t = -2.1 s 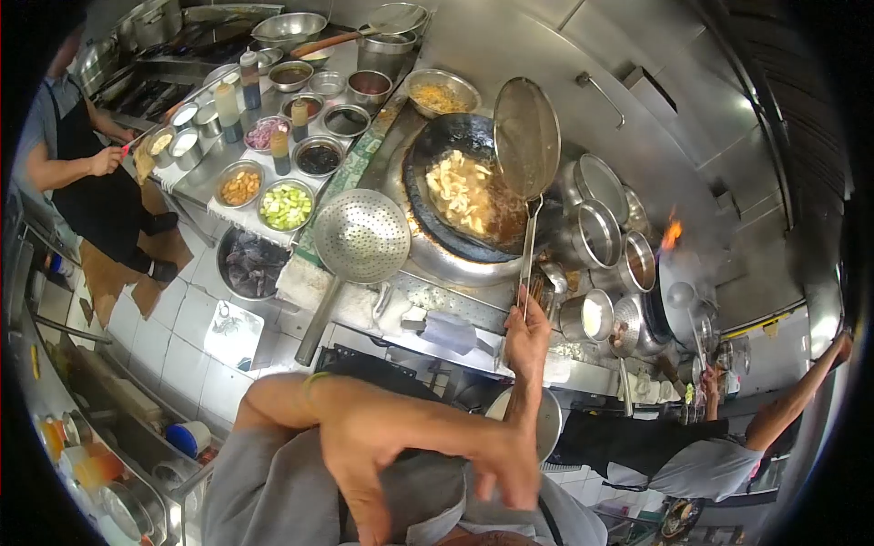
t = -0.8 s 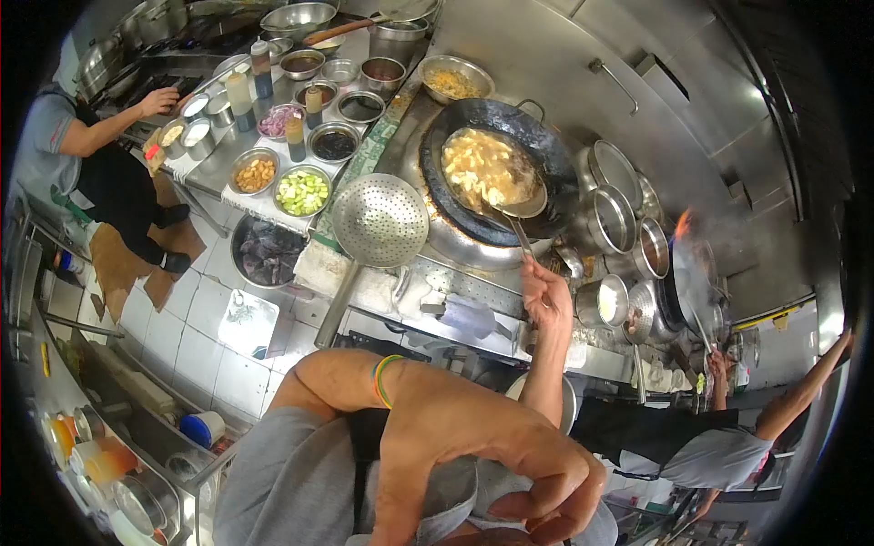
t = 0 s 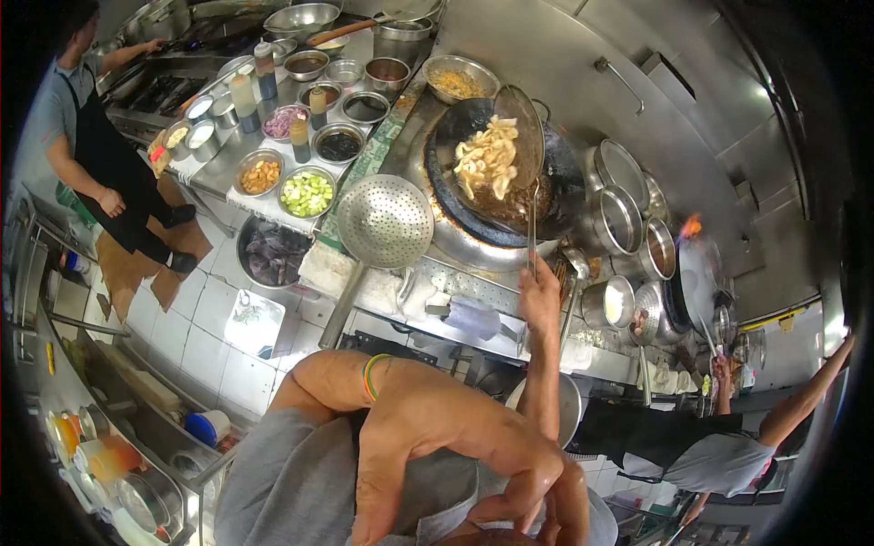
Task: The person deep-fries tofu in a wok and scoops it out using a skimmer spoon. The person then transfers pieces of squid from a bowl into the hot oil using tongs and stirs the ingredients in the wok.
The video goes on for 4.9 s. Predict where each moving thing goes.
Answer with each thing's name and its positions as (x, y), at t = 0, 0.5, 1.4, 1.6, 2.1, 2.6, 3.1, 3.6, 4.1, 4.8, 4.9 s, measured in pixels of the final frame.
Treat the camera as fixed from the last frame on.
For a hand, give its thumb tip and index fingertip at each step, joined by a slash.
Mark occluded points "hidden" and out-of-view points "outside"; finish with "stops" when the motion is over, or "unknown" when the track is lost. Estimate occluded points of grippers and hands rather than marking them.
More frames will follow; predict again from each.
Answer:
wire mesh skimmer: (518, 139) (512, 137) (566, 184) (532, 179) (530, 142) (513, 134) (503, 134) (548, 183) (516, 158) (513, 149) (525, 138)
pale golden tofu pieces: (488, 157) (484, 167) (513, 172) (508, 169) (499, 155) (483, 157) (483, 157) (483, 157) (485, 150) (490, 174) (493, 171)
left hand: (350, 527)/(481, 522) (388, 487)/(489, 446) (220, 254)/(241, 284) (227, 240)/(245, 269) (210, 215)/(221, 242) (237, 175)/(242, 198) (217, 191)/(223, 214) (202, 227)/(211, 250) (215, 241)/(225, 265) (223, 209)/(228, 236) (220, 208)/(224, 235)
right hand: (525, 271)/(532, 250) (530, 283)/(534, 262) (549, 273)/(548, 261) (534, 261)/(534, 251) (524, 274)/(522, 260) (515, 280)/(518, 265) (525, 278)/(527, 265) (548, 281)/(546, 272) (530, 259)/(526, 246) (536, 283)/(536, 264) (542, 284)/(543, 263)

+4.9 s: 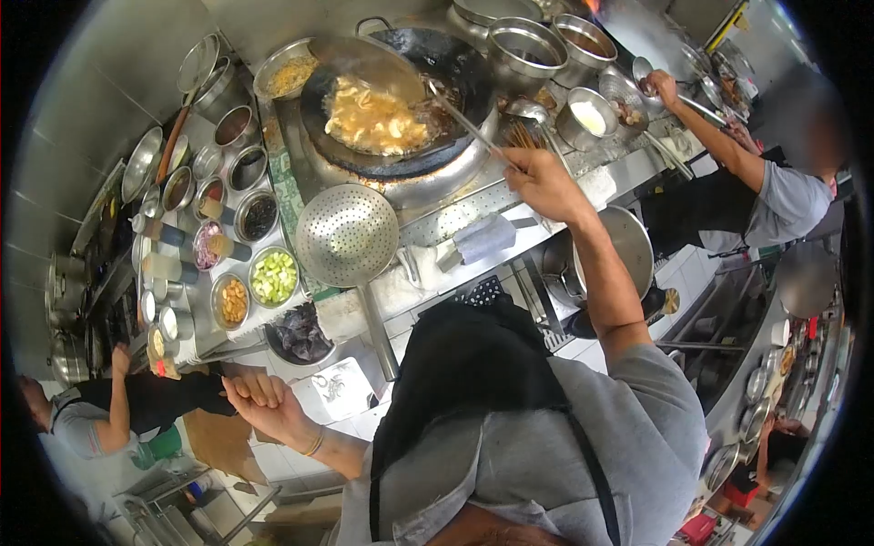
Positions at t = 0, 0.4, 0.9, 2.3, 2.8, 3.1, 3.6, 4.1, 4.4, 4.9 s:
wire mesh skimmer: (367, 71) (385, 80) (431, 88) (412, 102) (410, 87) (406, 62) (384, 94) (376, 87) (464, 36) (387, 80)
pale golden tofu pieces: (374, 116) (374, 116) (374, 116) (374, 116) (365, 110) (374, 114) (332, 155) (332, 155) (332, 155) (344, 128)
right hand: (508, 174)/(492, 154) (509, 184)/(498, 166) (505, 157)/(497, 149) (516, 162)/(501, 152) (505, 168)/(492, 155) (499, 165)/(490, 143) (512, 184)/(500, 163) (501, 184)/(490, 161) (526, 148)/(521, 128) (476, 163)/(468, 149)

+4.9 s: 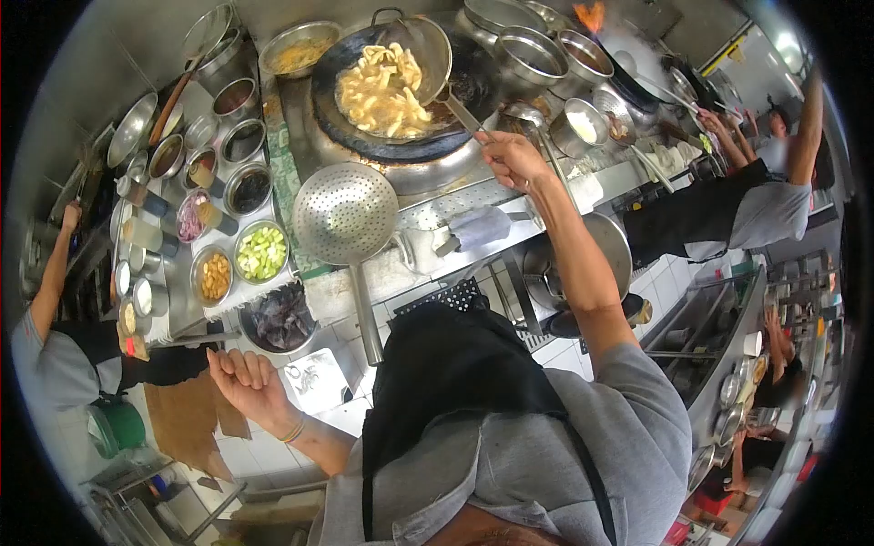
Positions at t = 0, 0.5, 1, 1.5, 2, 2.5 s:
wire mesh skimmer: (412, 61) (424, 19) (371, 32) (481, 40) (415, 81) (381, 14)
right hand: (487, 149)/(479, 137) (501, 138)/(493, 113) (497, 164)/(487, 147) (523, 150)/(519, 138) (489, 142)/(480, 135) (502, 145)/(493, 125)

